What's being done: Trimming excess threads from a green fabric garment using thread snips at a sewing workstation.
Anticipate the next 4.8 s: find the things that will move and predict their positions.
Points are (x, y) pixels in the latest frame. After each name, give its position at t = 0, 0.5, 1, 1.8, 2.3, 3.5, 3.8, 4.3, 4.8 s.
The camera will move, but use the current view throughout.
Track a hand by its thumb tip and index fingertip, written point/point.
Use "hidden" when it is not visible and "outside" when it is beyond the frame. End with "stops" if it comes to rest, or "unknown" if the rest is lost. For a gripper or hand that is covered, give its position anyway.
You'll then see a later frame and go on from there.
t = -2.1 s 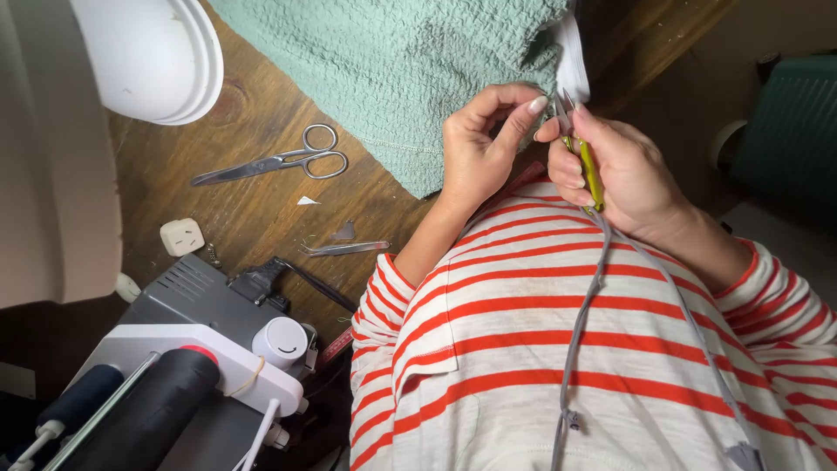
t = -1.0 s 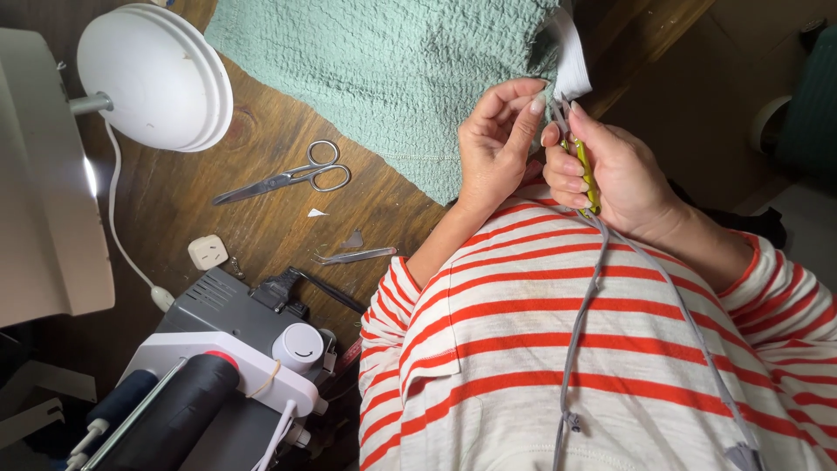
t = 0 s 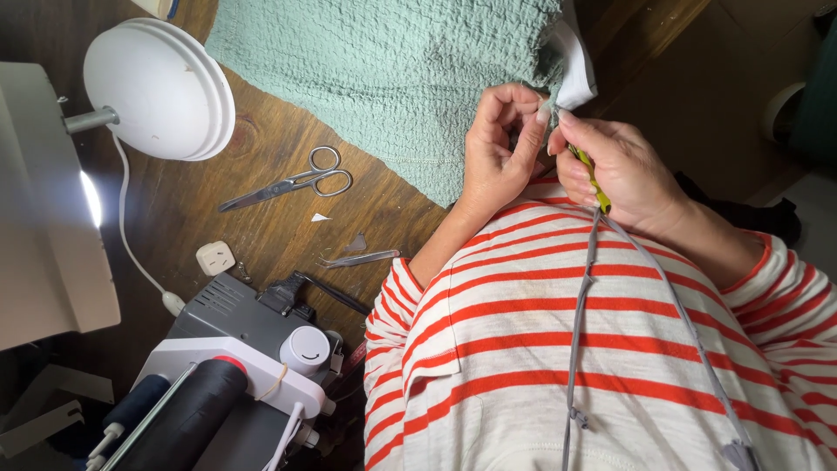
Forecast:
left hand: (542, 115)/(532, 105) (546, 119)/(535, 117) (545, 118)/(535, 114) (545, 118)/(535, 115) (545, 125)/(533, 118) (543, 125)/(532, 112) (544, 126)/(531, 115) (544, 133)/(544, 119) (555, 128)/(545, 118)
right hand: (561, 116)/(556, 155) (570, 112)/(565, 151) (575, 111)/(559, 154) (575, 110)/(562, 154) (569, 112)/(575, 160) (579, 112)/(572, 163) (578, 113)/(570, 163) (570, 115)/(570, 162) (575, 113)/(579, 163)

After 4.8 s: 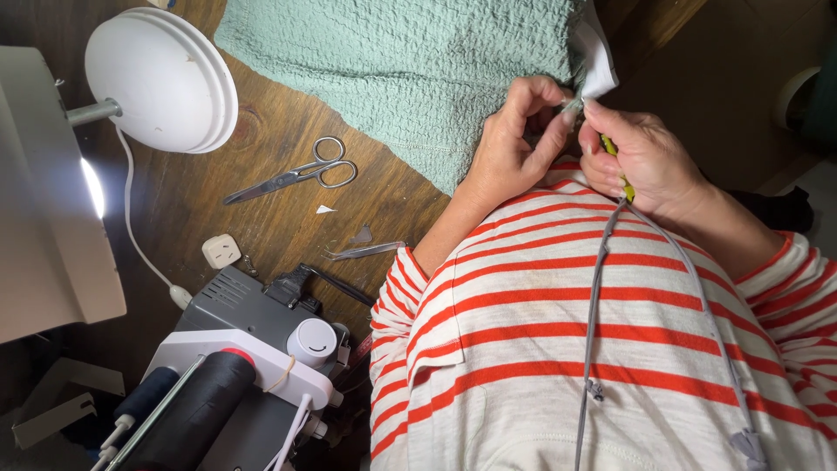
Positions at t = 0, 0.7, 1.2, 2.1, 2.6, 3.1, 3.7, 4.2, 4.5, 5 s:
mint green textured garment with white trim: (416, 68) (407, 67) (403, 64) (407, 60) (460, 83) (432, 71) (409, 66) (473, 59) (502, 62) (501, 76)
yellow-handled thread snips: (608, 149) (596, 119) (623, 108) (637, 11) outside (736, 16) (673, 33) (668, 14) outside outside
left hand: (568, 117)/(558, 106) (563, 118)/(540, 112) (535, 145)/(510, 154) (457, 102)/(437, 107) (430, 19)/(436, 5) (381, 102)/(321, 31) (537, 59)/(495, 64) (563, 69)/(558, 62) (603, 87)/(570, 104) (554, 160)/(550, 179)
right hand: (588, 101)/(592, 152) (571, 90)/(582, 92) (581, 103)/(599, 98) (569, 24)/(586, 27) outside/(635, 6) outside (613, 43)/(604, 41) (616, 38)/(629, 52) (606, 37)/(652, 35) (665, 19)/outside

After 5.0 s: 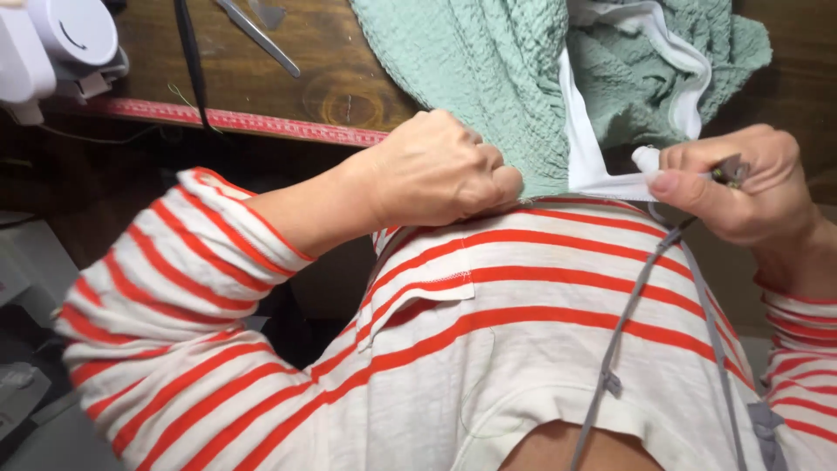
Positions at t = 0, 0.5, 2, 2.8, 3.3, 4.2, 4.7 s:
mint green textured garment with white trim: (549, 79) (539, 62) (479, 57) (473, 59) (473, 63) stops
yellow-handled thread snips: (723, 175) (729, 174) (538, 226) (530, 228) stops
left hand: (497, 174)/(480, 181) (550, 131)/(562, 118) (521, 166)/(538, 161) (517, 171)/(533, 169) (521, 174)/(533, 173) (519, 169)/(524, 176) (520, 177)/(523, 181)
right hand: (648, 177)/(715, 209) (738, 151)/(673, 141) (547, 192)/(511, 213) (539, 190)/(509, 219) (539, 190)/(517, 223) (540, 192)/(514, 223) (533, 189)/(517, 229)

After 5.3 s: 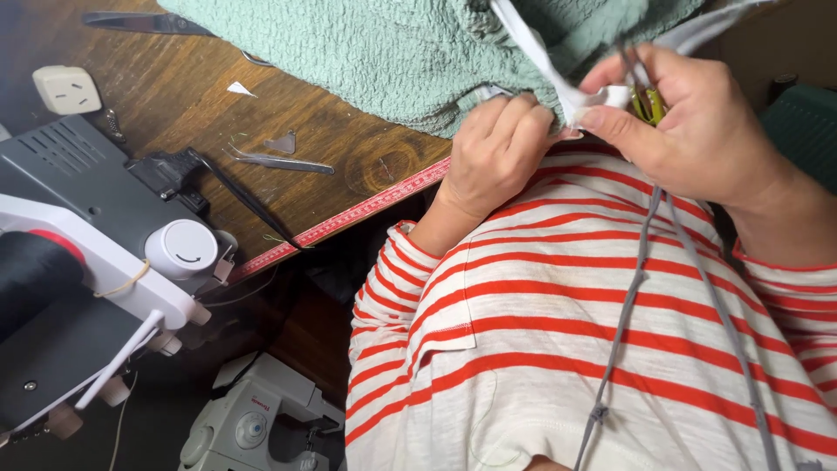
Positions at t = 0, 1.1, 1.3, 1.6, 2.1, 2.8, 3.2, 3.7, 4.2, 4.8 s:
mint green textured garment with white trim: (438, 52) (436, 66) (436, 72) (434, 69) (425, 62) (394, 43) (405, 41) stops
yellow-handled thread snips: (645, 105) (646, 187) (628, 182) (613, 181) (598, 183) (554, 173) (558, 178) (558, 176) (560, 186) (555, 189)
left hand: (564, 131)/(540, 128) (551, 132)/(554, 124) (538, 136)/(554, 123) (544, 142)/(547, 122) (544, 144)/(550, 128) (502, 135)/(511, 124) (508, 136)/(517, 125) (514, 143)/(521, 133) (524, 149)/(527, 143) (525, 155)/(525, 147)
right hand: (581, 113)/(592, 94) (667, 136)/(603, 158) (625, 131)/(567, 174) (604, 132)/(562, 180) (593, 136)/(561, 190) (544, 124)/(531, 178) (550, 129)/(534, 185) (540, 124)/(535, 175) (549, 133)/(539, 182) (553, 136)/(537, 183)

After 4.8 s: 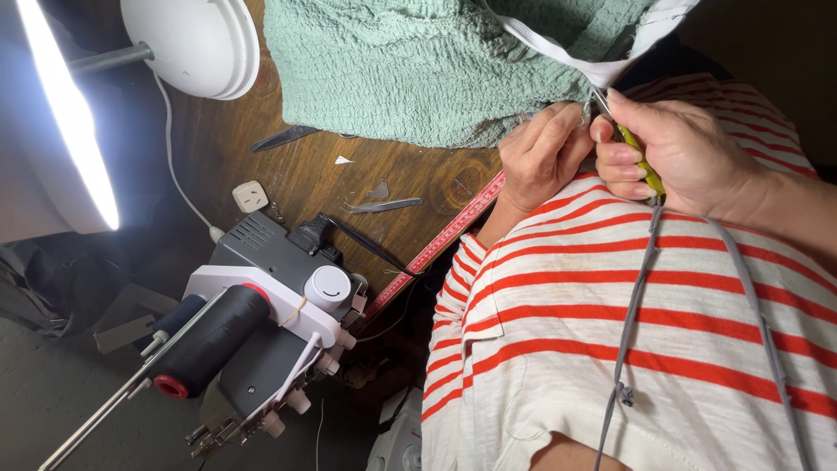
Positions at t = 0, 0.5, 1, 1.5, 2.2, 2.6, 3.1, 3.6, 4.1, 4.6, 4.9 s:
mint green textured garment with white trim: (442, 69) (442, 68) (442, 68) (442, 69) (443, 70) (440, 71) (437, 71) (432, 82) (430, 88) (427, 91) (434, 87)
yellow-handled thread snips: (628, 141) (630, 143) (631, 146) (633, 147) (638, 142) (634, 137) (651, 142) (661, 70) (647, 103) (673, 75) (659, 151)
left hand: (584, 121)/(582, 113) (575, 118)/(573, 111) (576, 119)/(574, 116) (576, 119)/(570, 113) (572, 118)/(567, 113) (576, 121)/(572, 118) (553, 122)/(555, 116) (530, 146)/(531, 141) (580, 133)/(557, 128) (562, 127)/(559, 123) (581, 122)/(581, 106)
right hand: (607, 92)/(605, 142) (606, 95)/(604, 147) (610, 92)/(610, 145) (606, 97)/(605, 153) (608, 92)/(610, 149) (600, 88)/(610, 143) (615, 92)/(624, 146) (604, 71)/(619, 72) (586, 104)/(591, 100) (629, 72)/(630, 56) (645, 113)/(619, 166)

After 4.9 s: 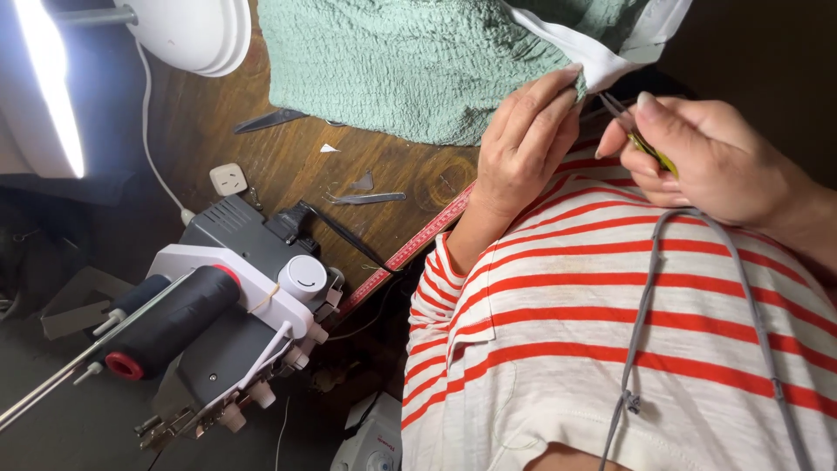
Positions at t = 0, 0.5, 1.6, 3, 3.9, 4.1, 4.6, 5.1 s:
mint green textured garment with white trim: (432, 63) (440, 59) (447, 53) (433, 61) stops
yellow-handled thread snips: (645, 141) (635, 139) (640, 136) (689, 76) (671, 65) (693, 45) (647, 132) (642, 136)
left hand: (573, 108)/(574, 92) (584, 100)/(588, 84) (587, 96)/(592, 83) (586, 107)/(587, 89) (588, 102)/(583, 91) (587, 97)/(587, 79) stops
right hand: (634, 103)/(606, 156) (626, 81)/(601, 145) (633, 79)/(608, 143) (621, 82)/(637, 53) (616, 56)/(626, 54) (648, 36)/(660, 27) (648, 83)/(611, 140) (638, 83)/(609, 146)

